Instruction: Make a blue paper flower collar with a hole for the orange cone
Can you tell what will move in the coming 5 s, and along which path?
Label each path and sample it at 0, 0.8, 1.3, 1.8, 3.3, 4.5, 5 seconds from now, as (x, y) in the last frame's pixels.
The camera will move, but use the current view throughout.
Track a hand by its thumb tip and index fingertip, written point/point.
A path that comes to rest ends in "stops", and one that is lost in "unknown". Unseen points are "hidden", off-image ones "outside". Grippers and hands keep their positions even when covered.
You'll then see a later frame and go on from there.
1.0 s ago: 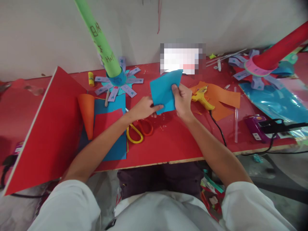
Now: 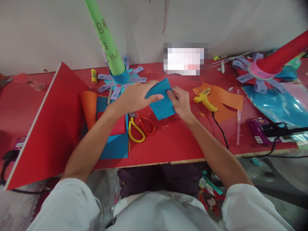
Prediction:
folded blue paper: (162, 101) (140, 50) outside (87, 1) (133, 24) (142, 45) (142, 43)
scissors with yellow and red handles: (137, 124) (134, 120) (141, 115) (144, 96) (157, 102) (161, 100) (160, 101)
left hand: (161, 94)/(158, 89) (134, 58)/(128, 58) (63, 32)/(30, 5) (97, 40)/(77, 26) (141, 61)/(132, 64) (154, 72)/(145, 82) (154, 72)/(145, 80)
right hand: (166, 89)/(166, 96) (141, 131)/(131, 117) (148, 123)/(144, 113) (148, 109)/(150, 101) (153, 111)/(149, 110) (155, 104)/(153, 110) (154, 105)/(151, 110)

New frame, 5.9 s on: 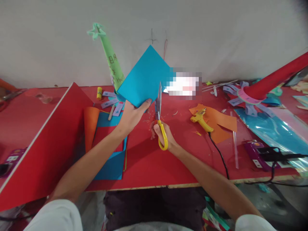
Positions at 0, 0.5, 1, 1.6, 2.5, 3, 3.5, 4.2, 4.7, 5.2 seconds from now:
left hand: (153, 99)/(146, 105) (151, 100)/(145, 104) (153, 101)/(145, 101) (153, 100)/(146, 104) (152, 101)/(144, 109) (150, 99)/(142, 107) (153, 101)/(145, 110) stops

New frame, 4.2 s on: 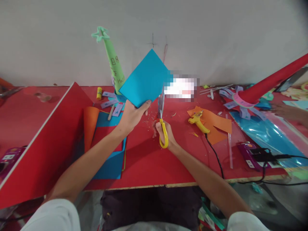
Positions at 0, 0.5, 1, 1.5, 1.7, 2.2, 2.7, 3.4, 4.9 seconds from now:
folded blue paper: (146, 80) (148, 80) (147, 81) (147, 81) (147, 81) (147, 80) (148, 78) (150, 80) (153, 84)
left hand: (151, 101)/(145, 110) (151, 102)/(144, 112) (152, 103)/(145, 111) (152, 102)/(145, 108) (152, 102)/(145, 108) (152, 101)/(146, 107) (149, 97)/(144, 107) (150, 98)/(143, 114) (145, 95)/(139, 103)

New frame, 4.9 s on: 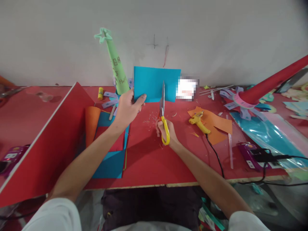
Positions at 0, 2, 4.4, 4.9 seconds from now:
folded blue paper: (154, 84) hidden (147, 93) (148, 96)

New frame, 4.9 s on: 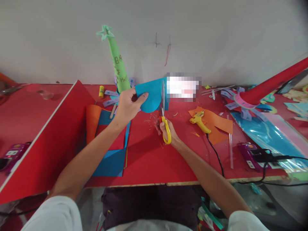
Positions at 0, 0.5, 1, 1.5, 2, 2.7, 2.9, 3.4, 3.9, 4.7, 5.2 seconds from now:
folded blue paper: (150, 95) (147, 94) (147, 94) (147, 96) (143, 94) (144, 89) (147, 83) (153, 84) (153, 88) (151, 85) (149, 81)
left hand: (150, 94)/(139, 102) (148, 91)/(138, 98) (147, 90)/(134, 99) (149, 93)/(137, 100) (141, 89)/(132, 96) (142, 90)/(132, 88) (145, 91)/(137, 88) (154, 94)/(143, 100) (160, 99)/(155, 101) (158, 96)/(154, 103) (154, 92)/(150, 102)

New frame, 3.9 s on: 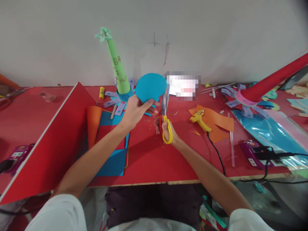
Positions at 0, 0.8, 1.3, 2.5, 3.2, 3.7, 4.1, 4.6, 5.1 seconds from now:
folded blue paper: (151, 87) (149, 85) (148, 81) (147, 83) (145, 84) (142, 82) (140, 80) (145, 85) (148, 89)
left hand: (159, 98)/(154, 100) (156, 95)/(153, 103) (152, 91)/(149, 102) (147, 90)/(143, 100) (145, 89)/(137, 98) (141, 85)/(132, 95) (149, 92)/(146, 95) (151, 96)/(146, 109) (155, 100)/(150, 111)
right hand: (163, 122)/(156, 123) (162, 120)/(161, 124) (159, 119)/(160, 125) (160, 119)/(161, 124) (159, 118)/(162, 126) (157, 119)/(161, 126) (161, 120)/(156, 125) (160, 122)/(153, 126) (160, 121)/(156, 125)

